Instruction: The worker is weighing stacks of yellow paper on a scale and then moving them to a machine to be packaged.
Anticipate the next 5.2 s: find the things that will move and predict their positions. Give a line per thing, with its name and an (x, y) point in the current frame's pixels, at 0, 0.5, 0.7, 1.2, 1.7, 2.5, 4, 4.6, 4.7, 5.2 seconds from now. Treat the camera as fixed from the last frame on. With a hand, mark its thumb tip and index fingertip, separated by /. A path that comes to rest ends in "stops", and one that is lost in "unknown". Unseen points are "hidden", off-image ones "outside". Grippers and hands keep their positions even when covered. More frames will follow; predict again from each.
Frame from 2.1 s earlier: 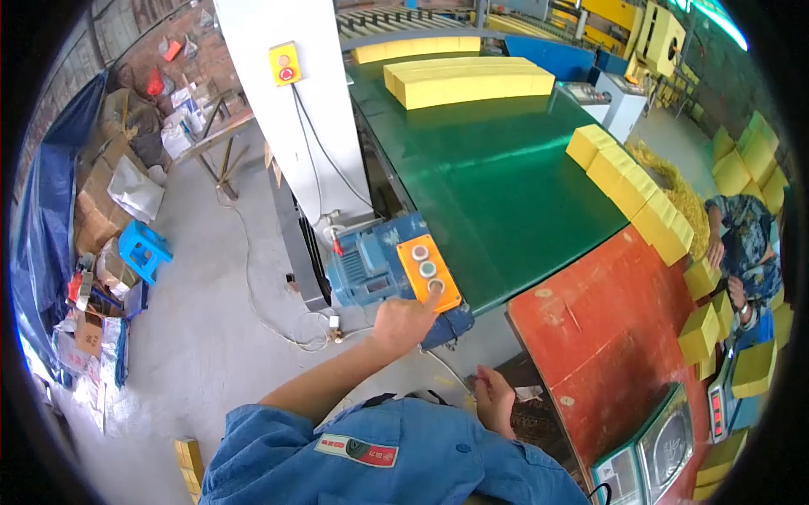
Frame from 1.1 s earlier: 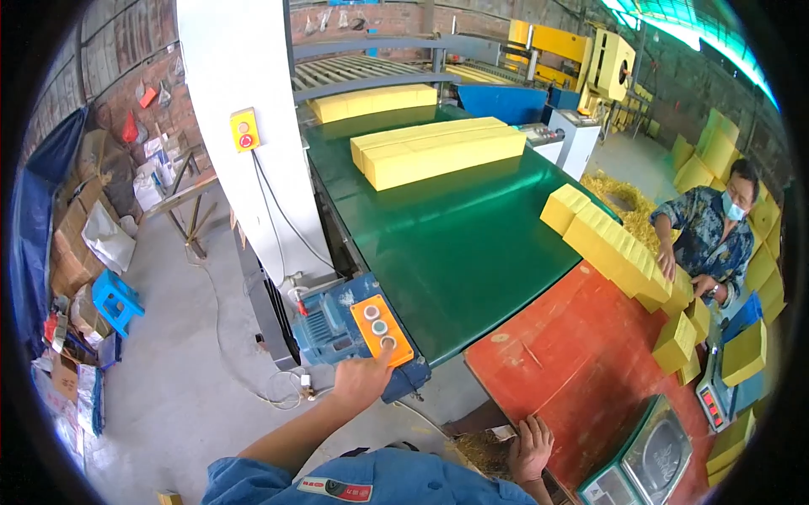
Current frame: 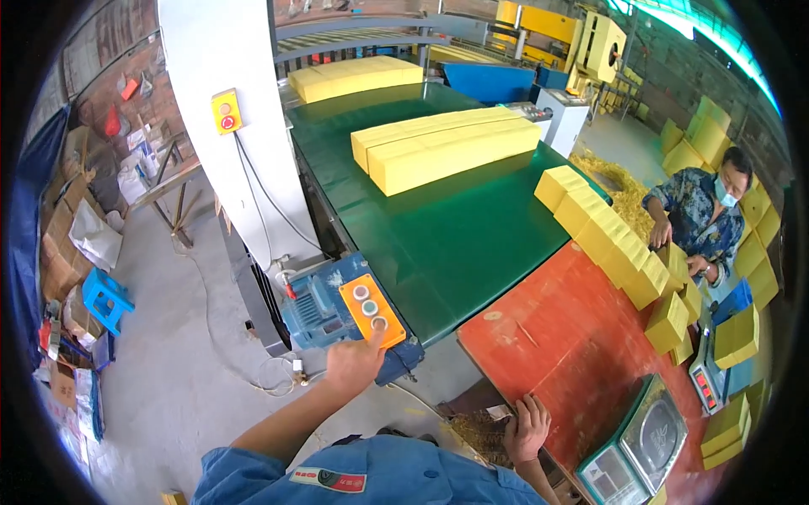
yellow paper stack: (397, 170) (397, 170) (397, 170) (397, 170) (397, 170) (397, 170) (467, 246) (482, 285) (494, 299) (580, 405)
left hand: (383, 353)/(379, 324) (378, 353)/(375, 323) (379, 352)/(376, 322) (375, 350)/(372, 319) (368, 348)/(365, 318) (461, 333)/(466, 320) (486, 236)/(470, 206) (490, 270)/(487, 246) (497, 290)/(498, 264) (546, 418)/(578, 392)
right hand: (516, 420)/(521, 403) (516, 419)/(520, 402) (517, 419)/(520, 403) (514, 418)/(518, 402) (511, 419)/(515, 404) (514, 418)/(518, 406) (540, 405)/(541, 398) (530, 406)/(529, 399) (516, 415)/(515, 406) (510, 440)/(511, 415)

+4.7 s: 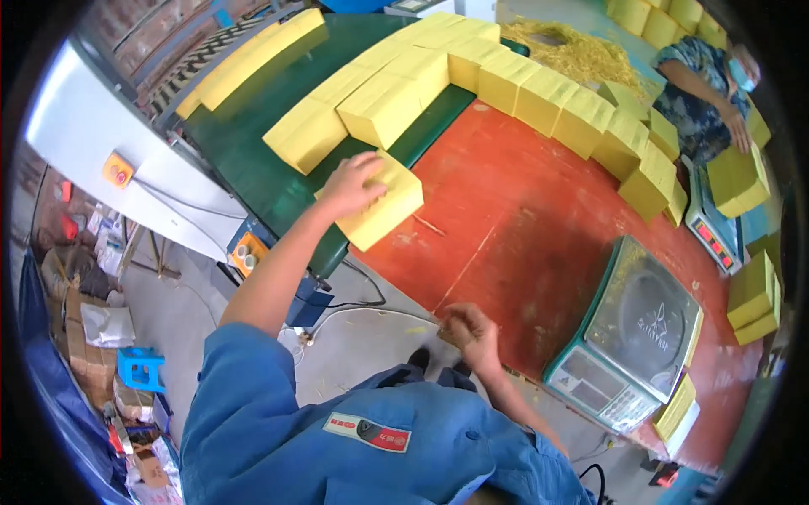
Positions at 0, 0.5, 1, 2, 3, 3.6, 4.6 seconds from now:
yellow paper stack: (375, 202) (467, 302) (557, 321) (666, 314) stops
yellow paper stack: (379, 111) (379, 111) (379, 111) (379, 111) (389, 118) (477, 225) (470, 323)
left hand: (381, 190)/(377, 162) (465, 325)/(495, 286) (524, 314)/(543, 293) (416, 211)/(435, 208) (380, 113)/(379, 113) (456, 225)/(465, 208) (450, 347)/(459, 324)
right hand: (452, 321)/(446, 311) (448, 353)/(448, 321) (574, 420)/(598, 385) (621, 327)/(627, 289) (393, 105)/(398, 90) (494, 223)/(506, 209) (492, 342)/(512, 334)

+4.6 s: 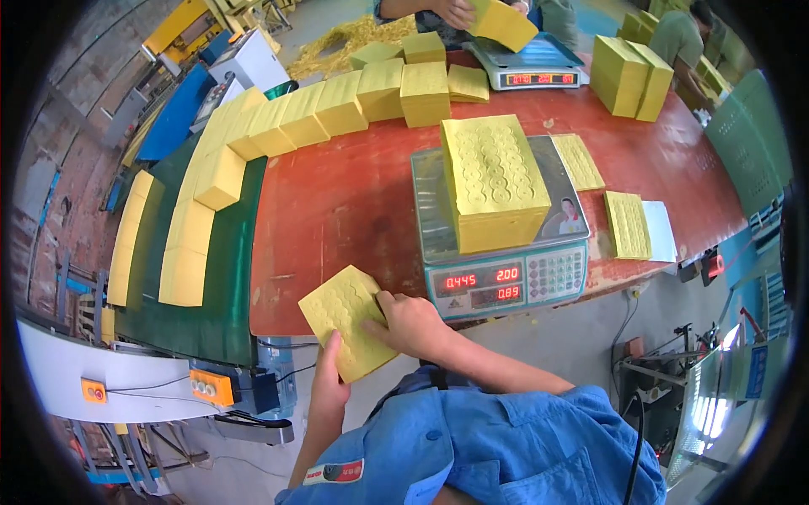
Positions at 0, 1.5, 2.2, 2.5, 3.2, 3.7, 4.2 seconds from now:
yellow paper stack: (493, 183) (493, 183) (493, 183) (493, 183) (489, 219) (486, 206) (486, 206)
yellow paper stack: (350, 322) (488, 124) (488, 135) (485, 134) (479, 132) (485, 142) (485, 142)
left hand: (345, 349)/(344, 328) (442, 94)/(459, 109) (438, 101)/(457, 126) (416, 109)/(437, 124) (415, 178)/(427, 160) (384, 298)/(405, 287) (397, 299)/(419, 294)
right hand: (367, 324)/(387, 305) (546, 135)/(521, 136) (543, 140)/(521, 143) (542, 144)/(525, 141) (556, 160)/(527, 146) (577, 311)/(547, 300) (549, 349)/(527, 340)

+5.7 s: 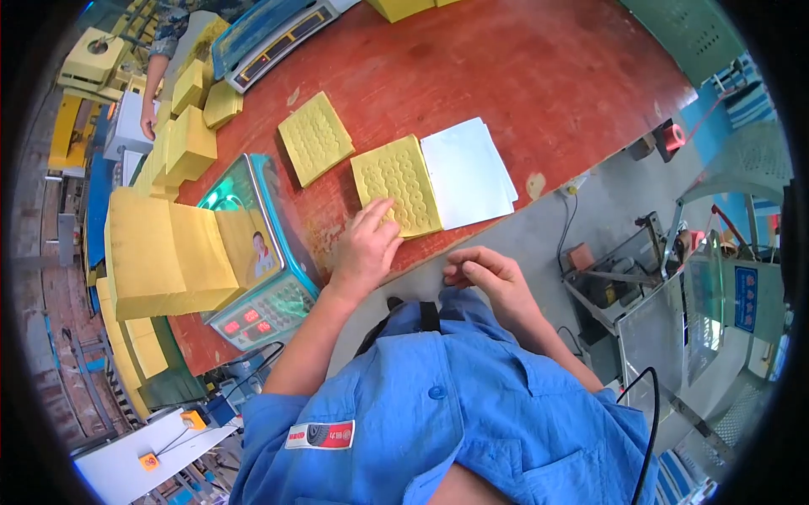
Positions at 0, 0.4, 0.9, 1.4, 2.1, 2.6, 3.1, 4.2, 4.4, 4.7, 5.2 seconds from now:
yellow paper stack: (225, 252) (225, 252) (225, 252) (225, 252) (225, 252) (225, 252) (225, 252) (225, 252) (225, 252) (225, 252) (233, 282)
yellow paper stack: (154, 252) (154, 252) (154, 252) (154, 252) (154, 252) (154, 252) (154, 252) (154, 252) (154, 252) (154, 252) (160, 281)
thin bunch of embossed yellow sheets: (396, 187) (391, 187) (388, 200) (245, 297) (118, 242) (119, 248) (120, 248) (112, 323) (112, 323) (112, 323) (127, 269)
left hand: (398, 241)/(393, 232) (390, 237)/(388, 233) (375, 244)/(353, 223) (225, 338)/(245, 341) (110, 263)/(120, 272) (113, 262)/(124, 275) (112, 257)/(125, 261) (114, 345)/(129, 345) (116, 343)/(131, 343) (96, 312)/(109, 299) (125, 272)/(150, 248)
right hand: (467, 264)/(451, 259) (462, 255)/(445, 252) (424, 225)/(419, 226) (311, 303)/(308, 292) (119, 235)/(115, 205) (124, 234)/(119, 213) (126, 233)/(125, 223) (145, 294)/(141, 287) (146, 294)/(141, 291) (150, 266)/(145, 262) (201, 269)/(199, 241)

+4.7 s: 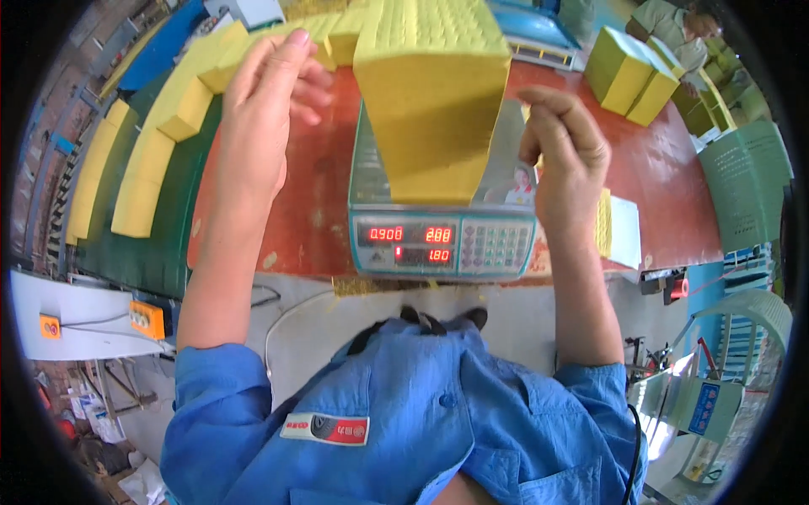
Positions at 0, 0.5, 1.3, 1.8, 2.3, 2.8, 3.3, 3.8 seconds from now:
yellow paper stack: (434, 170) (436, 199) (438, 232) (617, 217) (679, 226) (712, 221) (709, 210) (717, 199)
yellow paper stack: (432, 88) (434, 122) (443, 145) (645, 166) (695, 193) (730, 194) (722, 188) (729, 181)
thin bunch of embossed yellow sheets: (430, 25) (438, 67) (438, 102) (641, 153) (695, 179) (726, 185) (721, 176) (731, 170)
left hand: (304, 32)/(323, 51) (411, 60)/(438, 82) (415, 87)/(437, 103) (662, 149)/(649, 158) (703, 181)/(688, 172) (702, 212)/(721, 194) (705, 197)/(728, 188) (719, 189)/(737, 179)
right hand: (537, 109)/(521, 97) (504, 160)/(493, 135) (491, 229)/(475, 224) (640, 235)/(625, 221) (684, 225)/(675, 222) (664, 251)/(668, 241) (678, 207)/(690, 200) (687, 191)/(700, 188)

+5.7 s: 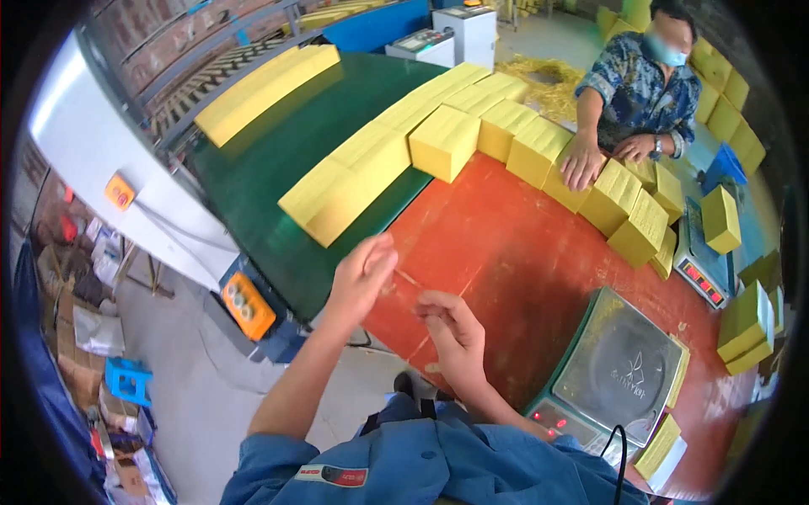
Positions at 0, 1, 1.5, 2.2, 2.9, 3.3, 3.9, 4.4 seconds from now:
yellow paper stack: (444, 143) (472, 212) (461, 378) (549, 387) (645, 374) stops
yellow paper stack: (507, 130) (507, 130) (507, 130) (507, 130) (507, 130) (548, 152) (530, 257) (436, 343)
left hand: (391, 255)/(388, 241) (486, 194)/(486, 190) (480, 373)/(478, 337) (520, 400)/(537, 373) (527, 325)/(527, 343) (563, 128)/(553, 125) (554, 263)/(577, 234) (407, 428)/(424, 403)
right hand: (430, 319)/(424, 299) (454, 317)/(455, 302) (454, 432)/(450, 412) (579, 469)/(605, 435) (634, 406)/(655, 382) (456, 354)/(465, 338) (476, 352)/(478, 339) (476, 347)/(483, 329)

